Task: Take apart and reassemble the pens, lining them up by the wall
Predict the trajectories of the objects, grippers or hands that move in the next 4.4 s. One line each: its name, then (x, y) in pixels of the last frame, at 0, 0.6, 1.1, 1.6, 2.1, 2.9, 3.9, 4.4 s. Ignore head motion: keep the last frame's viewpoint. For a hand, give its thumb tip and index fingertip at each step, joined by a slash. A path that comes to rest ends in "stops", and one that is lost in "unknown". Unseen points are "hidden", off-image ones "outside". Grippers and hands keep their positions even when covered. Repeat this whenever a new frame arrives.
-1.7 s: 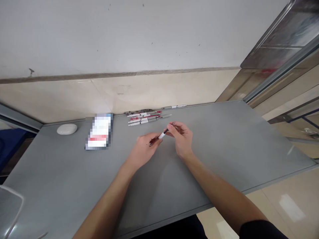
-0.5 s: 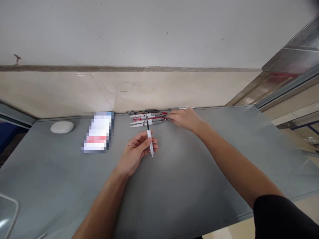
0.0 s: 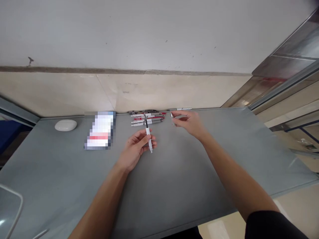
white pen barrel with black refill: (149, 136) (149, 137) (157, 135) (155, 134) (156, 135) (157, 136) (158, 137) (160, 138)
gray pen grip section: (173, 119) (166, 137) (176, 128) (180, 119) (182, 119) (181, 120) (177, 122) (174, 125)
left hand: (151, 135)/(152, 132) (152, 137)/(153, 132) (160, 138)/(161, 140) (157, 138)/(156, 143) (156, 140)/(155, 145) (158, 141)/(158, 144) (159, 141)/(159, 144) (162, 142)/(161, 146)
right hand: (173, 119)/(171, 114) (167, 135)/(166, 131) (176, 126)/(177, 123) (183, 119)/(186, 116) (184, 119)/(187, 117) (183, 119)/(185, 117) (178, 121)/(181, 119) (175, 124)/(177, 119)

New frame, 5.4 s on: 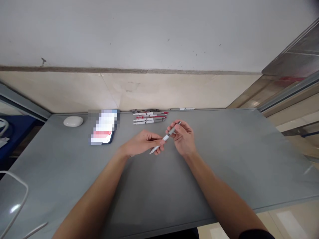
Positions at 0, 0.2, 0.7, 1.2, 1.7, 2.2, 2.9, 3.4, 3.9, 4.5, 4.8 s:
left hand: (166, 141)/(163, 150) (166, 141)/(165, 150) (166, 140)/(164, 147) (166, 139)/(164, 146) (165, 138)/(165, 146) (165, 138)/(164, 143) (167, 141)/(165, 145) (167, 142)/(165, 148) (165, 139)/(164, 145) (166, 139)/(165, 144) (165, 141)/(165, 149)

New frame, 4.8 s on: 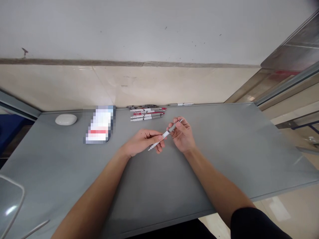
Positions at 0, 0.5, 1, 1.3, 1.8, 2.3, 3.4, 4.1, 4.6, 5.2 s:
left hand: (164, 138)/(164, 145) (164, 136)/(164, 142) (166, 135)/(167, 135) (166, 138)/(166, 145) (166, 137)/(167, 140) (163, 135)/(165, 133) (166, 138)/(166, 144) (166, 137)/(167, 134) (166, 139)/(167, 144) (165, 136)/(166, 143)

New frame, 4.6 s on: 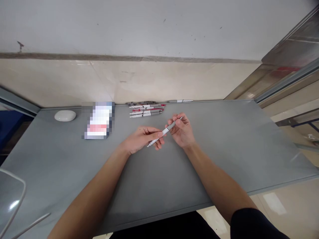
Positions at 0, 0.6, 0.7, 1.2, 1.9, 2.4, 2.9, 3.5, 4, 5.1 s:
white pen barrel with black refill: (162, 133) (162, 132) (162, 133) (164, 130) (163, 133) (165, 130) (161, 123) (156, 120) (158, 119) (183, 122)
gray pen grip section: (172, 125) (173, 124) (173, 125) (173, 123) (173, 125) (175, 124) (170, 110) (170, 125) (139, 125) (168, 125)
left hand: (164, 134)/(165, 140) (163, 132)/(164, 139) (163, 131)/(165, 139) (164, 132)/(165, 135) (165, 131)/(166, 139) (167, 133)/(167, 133) (164, 124)/(163, 124) (152, 117)/(149, 120) (156, 122)/(155, 119) (160, 138)/(157, 123)
right hand: (176, 120)/(179, 120) (177, 119)/(178, 117) (177, 120)/(179, 119) (176, 118)/(178, 119) (177, 119)/(178, 119) (178, 117)/(180, 118) (183, 111)/(178, 112) (162, 125)/(162, 122) (169, 118)/(168, 115) (199, 116)/(192, 123)

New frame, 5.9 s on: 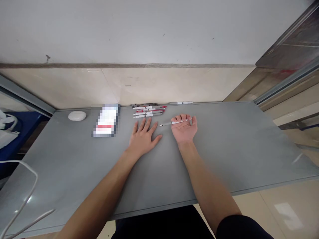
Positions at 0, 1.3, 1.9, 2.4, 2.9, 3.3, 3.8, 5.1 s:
white pen barrel with black refill: (179, 121) (182, 122) (182, 122) (182, 122) (181, 122) (179, 123) (170, 125) (180, 106)
gray pen grip section: (166, 124) (168, 123) (169, 123) (169, 124) (168, 124) (165, 127) (158, 128) (172, 106)
right hand: (193, 116)/(189, 122) (197, 116)/(192, 122) (195, 117)/(193, 123) (196, 117)/(193, 122) (195, 117)/(192, 123) (198, 116)/(189, 122) (184, 111)/(178, 111) (181, 106)/(175, 105)

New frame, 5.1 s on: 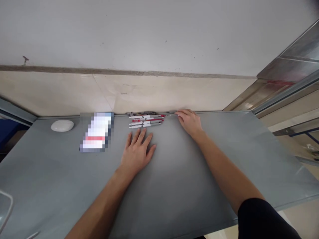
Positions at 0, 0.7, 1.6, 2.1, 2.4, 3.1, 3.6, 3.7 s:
right hand: (181, 115)/(175, 114) (181, 113)/(175, 113) (159, 147)/(158, 137) stops

